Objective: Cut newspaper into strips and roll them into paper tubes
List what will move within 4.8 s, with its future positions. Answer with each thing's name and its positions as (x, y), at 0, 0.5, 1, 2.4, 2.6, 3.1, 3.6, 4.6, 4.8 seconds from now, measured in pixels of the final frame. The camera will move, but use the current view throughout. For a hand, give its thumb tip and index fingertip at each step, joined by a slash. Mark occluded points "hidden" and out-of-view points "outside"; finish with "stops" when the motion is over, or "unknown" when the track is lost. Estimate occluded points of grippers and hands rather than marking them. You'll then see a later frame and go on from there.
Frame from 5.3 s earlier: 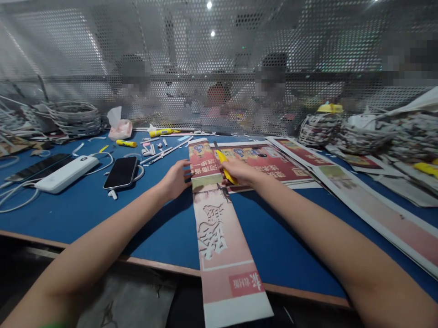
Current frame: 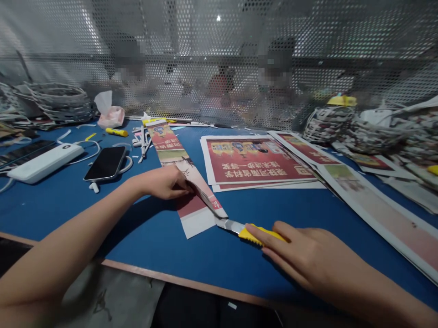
yellow utility knife: (253, 234) (253, 235) (251, 238) (255, 239) (255, 237) (254, 231) (251, 225) (249, 217) (246, 212)
right hand: (270, 246)/(249, 229) (271, 247)/(251, 230) (265, 247)/(250, 230) (266, 246)/(246, 229) (267, 244)/(247, 227) (262, 236)/(244, 222) (258, 230)/(241, 216) (258, 220)/(239, 209) (255, 216)/(237, 205)

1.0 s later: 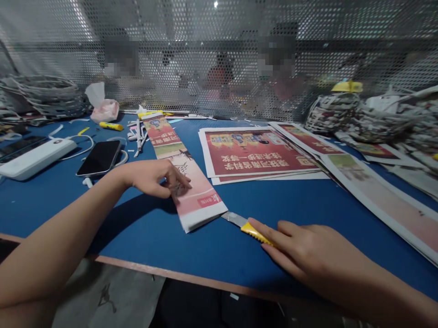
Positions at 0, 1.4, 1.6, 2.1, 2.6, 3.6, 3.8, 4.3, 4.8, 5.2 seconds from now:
yellow utility knife: (253, 231) (257, 232) (257, 230) (256, 224) (253, 218) (251, 209) (248, 205) (242, 198) (238, 191) (237, 193)
right hand: (269, 240)/(253, 223) (269, 239)/(248, 222) (270, 237)/(249, 220) (265, 229)/(246, 214) (261, 223)/(243, 209) (260, 213)/(241, 202) (257, 209)/(238, 198) (251, 202)/(234, 192) (245, 195)/(229, 186) (245, 197)/(229, 189)

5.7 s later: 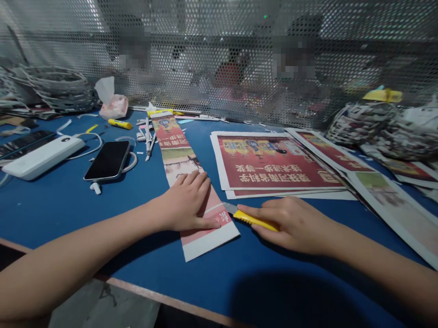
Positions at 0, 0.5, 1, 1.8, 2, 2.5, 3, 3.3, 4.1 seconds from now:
yellow utility knife: (248, 218) (251, 217) (244, 209) (233, 189) (229, 186) (223, 175) (219, 167) (219, 167) (226, 175)
right hand: (258, 224)/(238, 210) (259, 221)/(241, 208) (251, 214)/(237, 201) (240, 196)/(227, 184) (236, 191)/(224, 180) (230, 180)/(219, 171) (225, 170)/(216, 162) (224, 171)/(215, 162) (226, 177)/(217, 169)

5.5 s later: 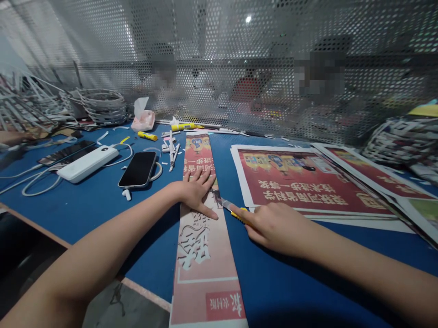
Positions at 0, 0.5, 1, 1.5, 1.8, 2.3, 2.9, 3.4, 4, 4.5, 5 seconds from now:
yellow utility knife: (237, 213) (237, 211) (235, 212) (235, 211) (235, 209) (234, 210) (235, 204) (235, 200) (235, 201) (235, 198) (235, 196)
right hand: (249, 222)/(228, 205) (248, 221)/(229, 205) (247, 220)/(228, 203) (247, 218)/(227, 205) (248, 218)/(229, 205) (245, 218)/(227, 203) (245, 211)/(227, 197) (243, 207)/(225, 194) (243, 208)/(226, 194) (244, 206)/(227, 192) (245, 201)/(226, 190)

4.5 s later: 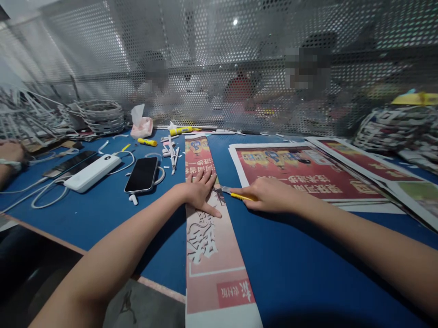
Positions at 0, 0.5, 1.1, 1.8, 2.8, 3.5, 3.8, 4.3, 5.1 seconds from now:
yellow utility knife: (237, 195) (236, 192) (238, 191) (236, 189) (231, 177) stops
right hand: (246, 201)/(229, 190) (246, 197)/(228, 188) (248, 197)/(229, 188) (245, 195)/(227, 185) (237, 181)/(223, 174) stops

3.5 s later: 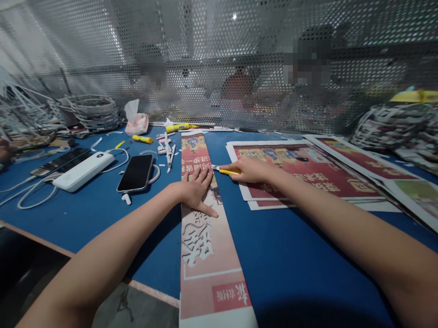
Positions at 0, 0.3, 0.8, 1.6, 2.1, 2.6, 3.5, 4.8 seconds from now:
yellow utility knife: (227, 171) (228, 172) (226, 172) (228, 172) (226, 169) (225, 165) (216, 146) (263, 147)
left hand: (219, 219)/(214, 172) (219, 219)/(214, 173) (218, 217)/(215, 173) (215, 175)/(211, 154) unknown
right hand: (233, 176)/(219, 169) (234, 178)/(219, 170) (233, 176)/(220, 169) (234, 176)/(220, 171) (232, 173)/(218, 167) (230, 169)/(218, 163) (218, 151)/(212, 146) (264, 152)/(267, 147)

